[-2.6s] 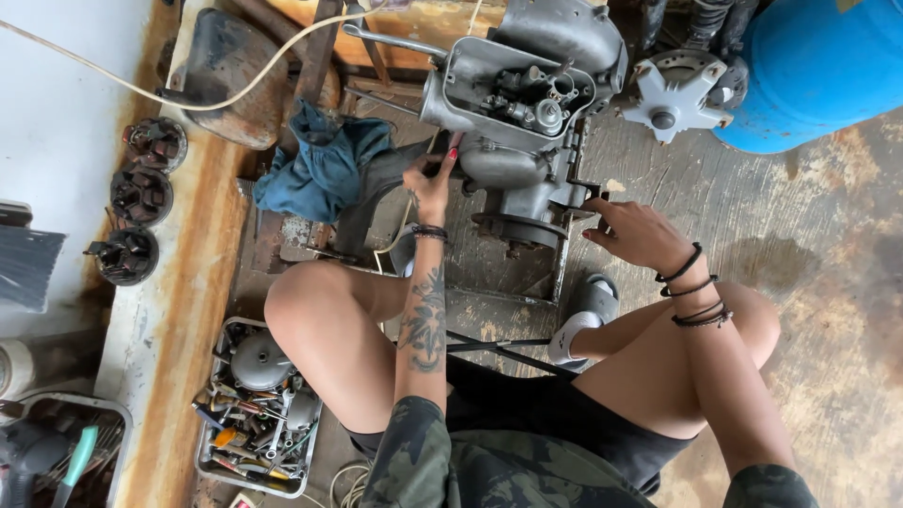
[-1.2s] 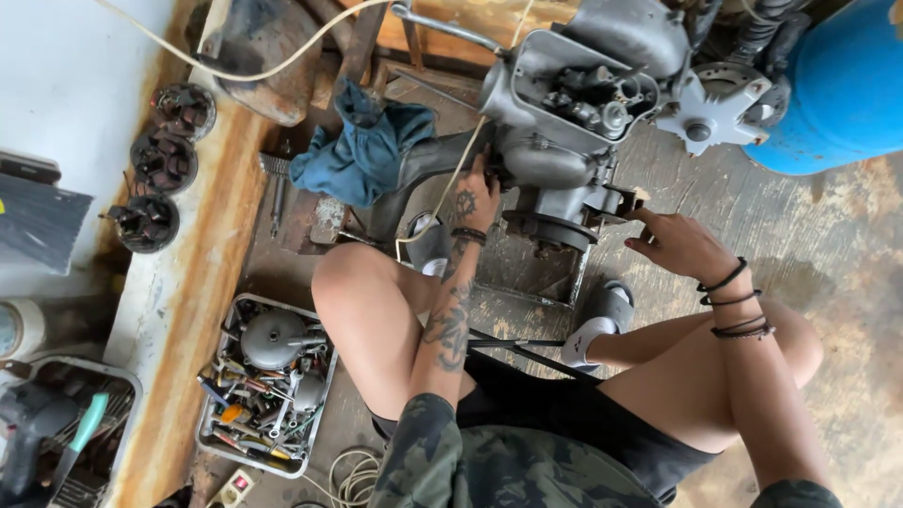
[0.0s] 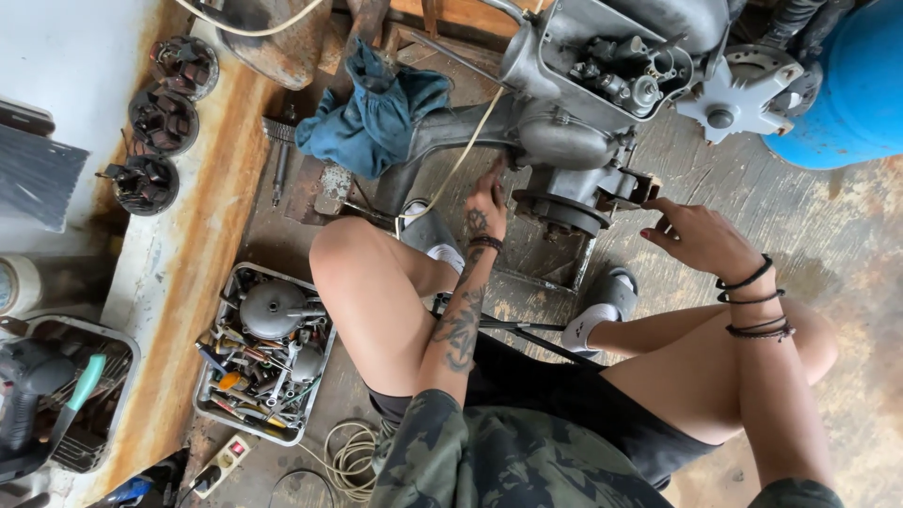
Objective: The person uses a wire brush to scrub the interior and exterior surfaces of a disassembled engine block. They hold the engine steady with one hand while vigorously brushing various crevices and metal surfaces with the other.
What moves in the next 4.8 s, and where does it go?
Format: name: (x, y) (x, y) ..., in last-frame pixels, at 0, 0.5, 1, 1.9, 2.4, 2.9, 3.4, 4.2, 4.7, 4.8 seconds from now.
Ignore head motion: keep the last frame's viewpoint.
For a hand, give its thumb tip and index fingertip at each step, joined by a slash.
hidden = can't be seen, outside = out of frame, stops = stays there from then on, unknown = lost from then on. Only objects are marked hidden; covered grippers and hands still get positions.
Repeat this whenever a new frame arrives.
red-handled wire brush: (495, 175) (504, 178) (499, 208) (495, 188) (501, 176) (489, 189) (478, 181) (530, 201) (642, 158) (653, 148)
left hand: (496, 182)/(498, 162) (500, 189)/(506, 192) (496, 202)/(491, 206) (500, 181)/(483, 183) (498, 174)/(494, 189) (489, 186)/(480, 194) (483, 172)/(473, 183) (532, 212)/(513, 194) (665, 151)/(668, 65) (651, 102)/(664, 31)
right hand: (643, 233)/(642, 206) (648, 233)/(645, 207) (650, 233)/(648, 204) (656, 237)/(656, 208) (653, 234)/(651, 204) (657, 232)/(656, 203) (655, 230)/(656, 200) (634, 236)/(638, 210) (642, 185)/(642, 193) (666, 173)/(671, 171)

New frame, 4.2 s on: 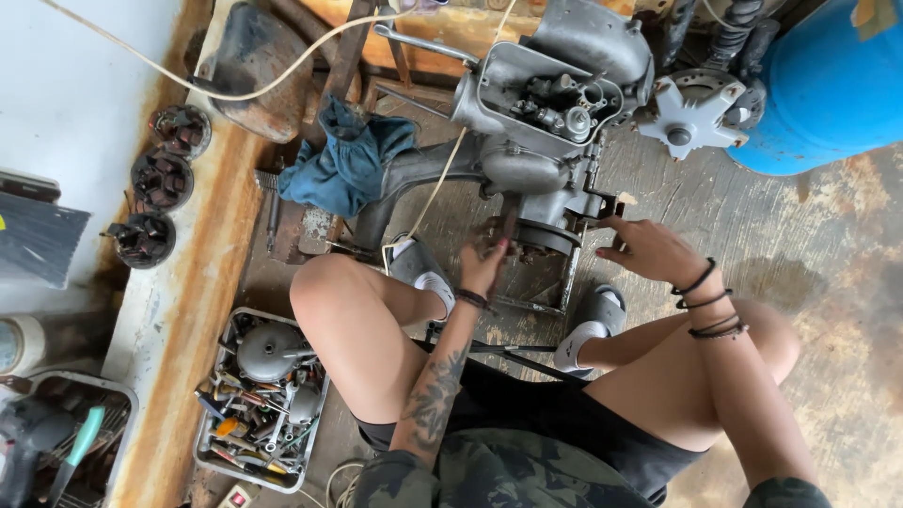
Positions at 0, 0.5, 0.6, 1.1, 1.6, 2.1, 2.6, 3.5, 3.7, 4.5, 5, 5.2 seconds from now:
red-handled wire brush: (506, 230) (596, 183) (606, 174) (584, 179) (586, 177) (579, 175) (563, 196) (556, 192) (559, 190) (547, 199) (566, 201) (572, 206)
left hand: (508, 240)/(491, 225) (607, 176)/(597, 103) (586, 135)/(586, 76) (487, 196)/(472, 156) (500, 202)/(493, 145) (508, 196)/(494, 144) (494, 189)/(493, 143) (494, 189)/(494, 144) (494, 187)/(495, 142) (483, 174)/(502, 144) (498, 173)/(486, 148) (503, 179)/(493, 179)
right hand: (600, 255)/(602, 230) (599, 207)/(601, 214) (622, 195)/(626, 193) (597, 192)/(609, 183) (602, 188)/(613, 193) (596, 183)/(600, 196) (581, 197)/(593, 209) (572, 200)/(586, 209) (573, 199)/(589, 207) (563, 204)/(576, 209) (579, 204)/(593, 210) (587, 209)/(601, 211)

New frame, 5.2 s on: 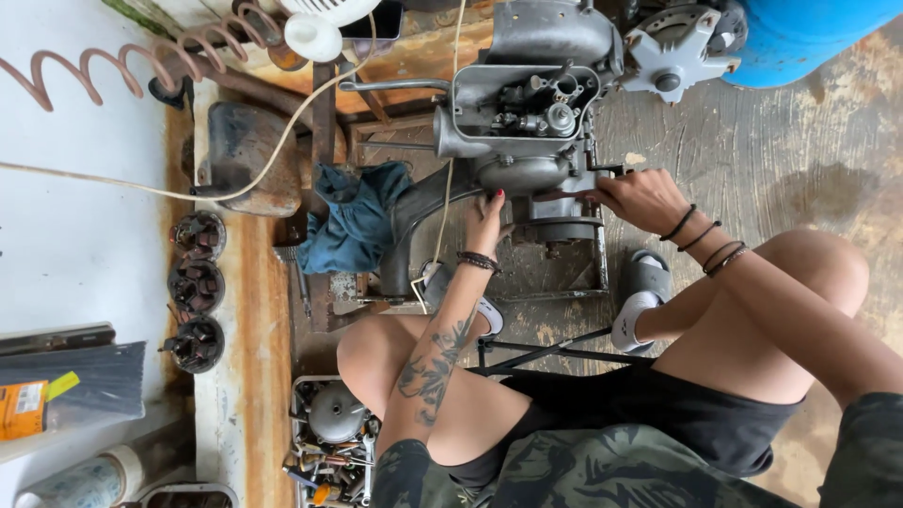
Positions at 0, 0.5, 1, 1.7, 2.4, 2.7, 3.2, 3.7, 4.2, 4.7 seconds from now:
red-handled wire brush: (578, 195) (594, 182) (607, 165) (617, 158) (608, 159) (604, 167) (607, 163) (592, 167) (526, 182) (493, 204)
left hand: (502, 188)/(492, 189) (490, 164)/(503, 189) (488, 168)/(496, 191) (494, 171)/(502, 186) (495, 172)/(499, 190) (496, 172)/(497, 190) (497, 172)/(499, 190) (504, 179)/(504, 188) (525, 190)/(531, 200) (489, 186)/(504, 207)
right hand: (595, 193)/(609, 190) (612, 183)/(613, 181) (630, 164)/(632, 163) (635, 159)/(636, 158) (626, 163)/(634, 161) (617, 168)/(624, 169) (623, 168)/(626, 165) (609, 171)/(611, 164) (541, 193)/(547, 187) (541, 220)/(545, 207)

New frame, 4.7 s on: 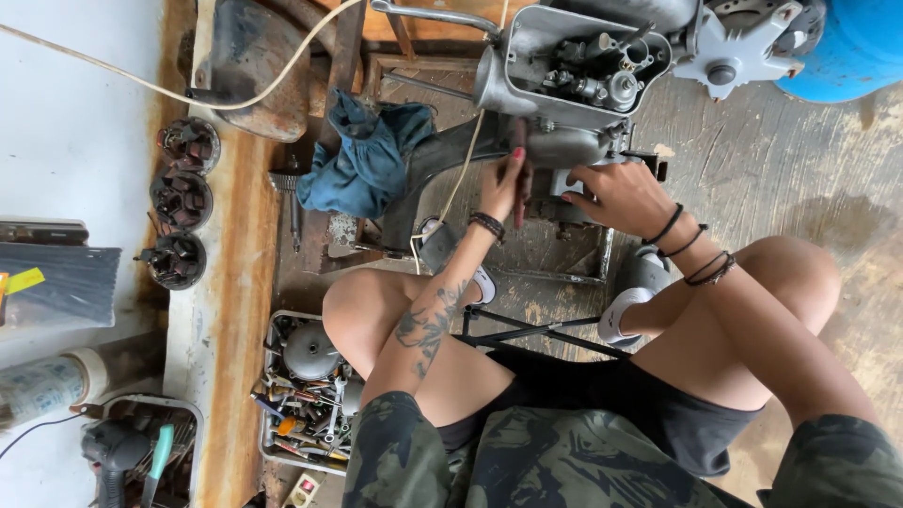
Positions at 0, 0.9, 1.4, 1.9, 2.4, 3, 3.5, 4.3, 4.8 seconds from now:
red-handled wire brush: (519, 169) (514, 146) (507, 154) (544, 152) (583, 136) (567, 165) (558, 174) (561, 166) (603, 174)
left hand: (521, 148)/(530, 175) (515, 144)/(526, 173) (508, 157)/(519, 180) (559, 158)/(566, 179) (547, 194)/(544, 172) (531, 109)/(486, 49) (510, 97)/(492, 50) (503, 99)/(495, 49) (505, 99)/(497, 41)
right hand: (571, 197)/(577, 183) (595, 193)/(599, 180) (593, 197)/(601, 188) (555, 198)/(567, 194) (602, 167)/(599, 167) (586, 179)/(601, 184) (581, 184)/(598, 191) (583, 179)/(597, 174) (628, 173)/(630, 168)

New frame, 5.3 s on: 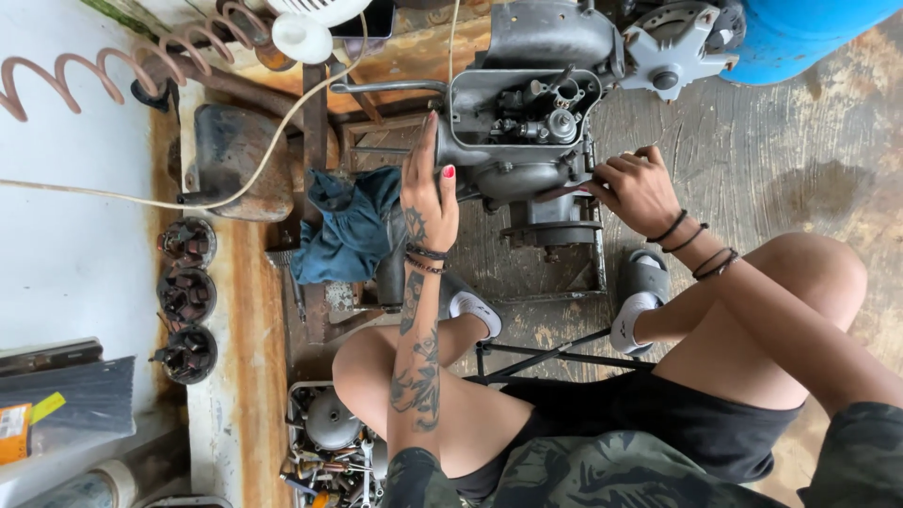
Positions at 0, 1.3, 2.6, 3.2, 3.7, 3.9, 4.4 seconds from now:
red-handled wire brush: (571, 189) (566, 203) (575, 188) (580, 173) (588, 165) (595, 168) (566, 203)
left hand: (447, 163)/(435, 116) (463, 135)/(420, 93) (454, 137)/(432, 100) stops
right hand: (587, 186)/(602, 181) (570, 220)/(559, 226) (579, 205)/(568, 212) (582, 186)/(571, 196) (592, 181)/(597, 163) (591, 192)/(594, 172) (575, 219)/(575, 218)

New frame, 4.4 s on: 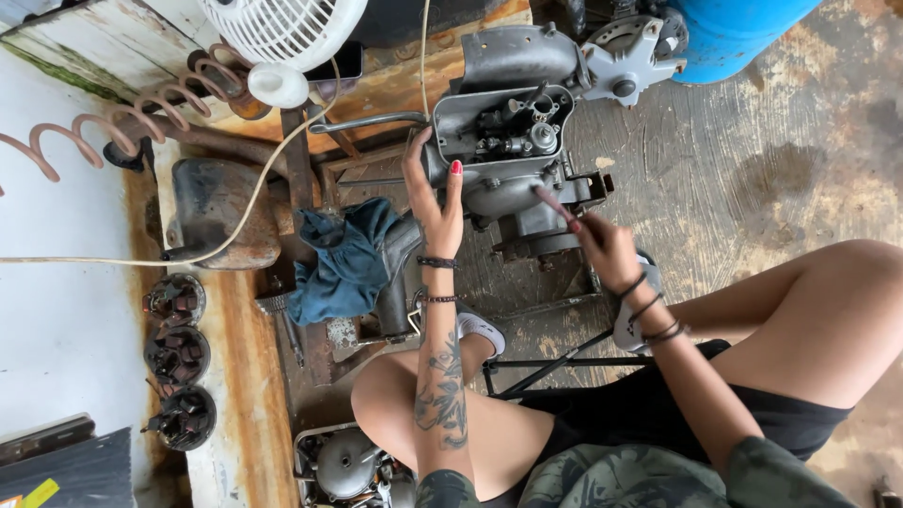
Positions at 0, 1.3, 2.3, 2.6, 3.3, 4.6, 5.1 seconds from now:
red-handled wire brush: (562, 212) (536, 209) (540, 181) (534, 187) (581, 226) (561, 191) (521, 194)
left hand: (452, 163)/(428, 130) (461, 170)/(429, 129) (473, 174)/(427, 133) (470, 172)/(426, 131) (466, 171)/(424, 133) (461, 178)/(420, 140) (461, 177)/(421, 140)
right hand: (572, 226)/(572, 225) (552, 216)/(554, 210) (557, 185)/(574, 176) (553, 196)/(571, 190) (579, 246)/(575, 244) (578, 202)/(587, 200) (534, 200)/(540, 198)

